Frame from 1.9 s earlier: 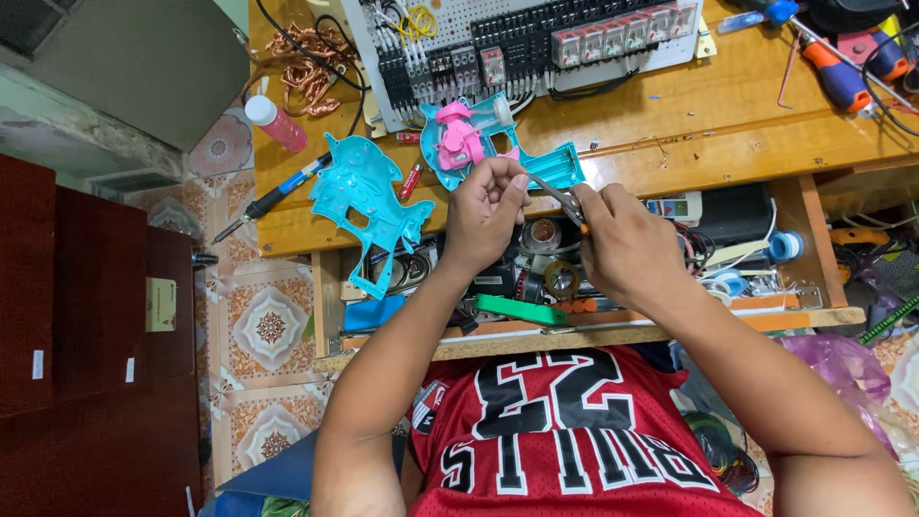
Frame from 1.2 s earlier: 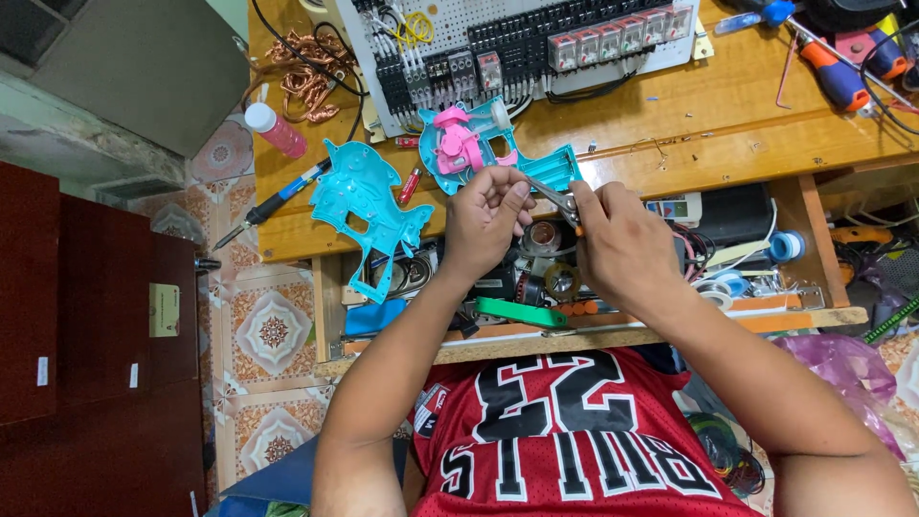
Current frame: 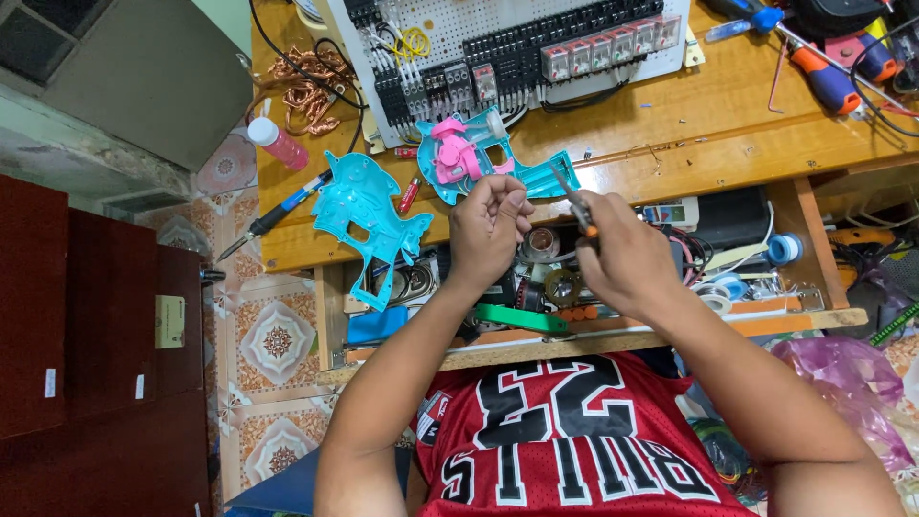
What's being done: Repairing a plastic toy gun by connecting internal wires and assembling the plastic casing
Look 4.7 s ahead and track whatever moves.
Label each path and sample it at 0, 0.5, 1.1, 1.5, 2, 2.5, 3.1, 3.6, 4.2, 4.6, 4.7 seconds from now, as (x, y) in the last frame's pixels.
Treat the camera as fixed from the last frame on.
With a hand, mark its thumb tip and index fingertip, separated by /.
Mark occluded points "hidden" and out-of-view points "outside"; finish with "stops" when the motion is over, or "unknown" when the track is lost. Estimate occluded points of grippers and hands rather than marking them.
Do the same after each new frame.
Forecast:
orange-handled wire cutters: (587, 225) (575, 230) (571, 238) (588, 227) (628, 212) (716, 186) (769, 123) (754, 114) (760, 120) stops
thin electrical wire: hidden hidden hidden hidden hidden (480, 180) (496, 183) (508, 184) (510, 188) (487, 185) (486, 183)
left hand: (517, 190)/(522, 191) (522, 195)/(525, 191) (520, 193)/(526, 195) (522, 192)/(528, 195) (512, 186)/(521, 187) (468, 176)/(462, 153) (503, 197)/(494, 168) (508, 197)/(503, 169) (501, 193)/(491, 169) (471, 182)/(470, 158) (466, 179)/(465, 157)
right hand: (586, 241)/(575, 199) (584, 240)/(574, 190) (575, 254)/(565, 210) (591, 249)/(568, 217) (630, 234)/(612, 183) (709, 206)/(700, 152) (735, 140)/(771, 92) (724, 140)/(758, 96) (645, 156)/(651, 123) (587, 159)/(586, 144) (587, 156)/(588, 144)

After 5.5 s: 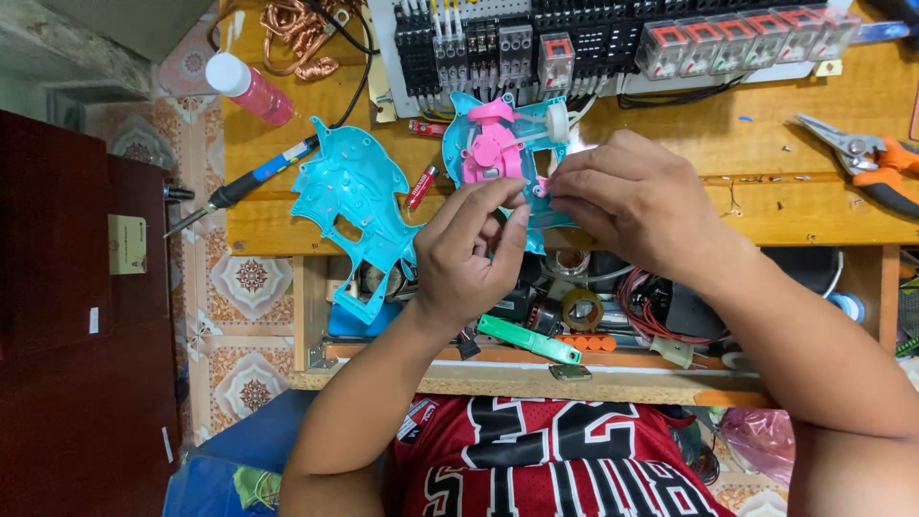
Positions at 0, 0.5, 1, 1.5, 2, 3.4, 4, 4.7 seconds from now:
thin electrical wire: (528, 194) (525, 194) (528, 195) (535, 196) (557, 207) (569, 215) (564, 215) hidden
small metal battery contact: hidden hidden hidden (569, 185) hidden (584, 219) (585, 216) hidden
left hand: (521, 209)/(522, 185) (522, 209)/(520, 184) (524, 209)/(523, 184) (529, 209)/(528, 184) (537, 216)/(541, 196) (543, 209)/(555, 213) (541, 209)/(548, 206) (256, 218)/(234, 201)
right hand: (551, 200)/(550, 189) (564, 201)/(562, 185) (560, 198)/(557, 186) (588, 192)/(570, 175) (547, 248)/(566, 227) (589, 225)/(595, 225) (586, 230)/(589, 230) (604, 240)/(617, 224)

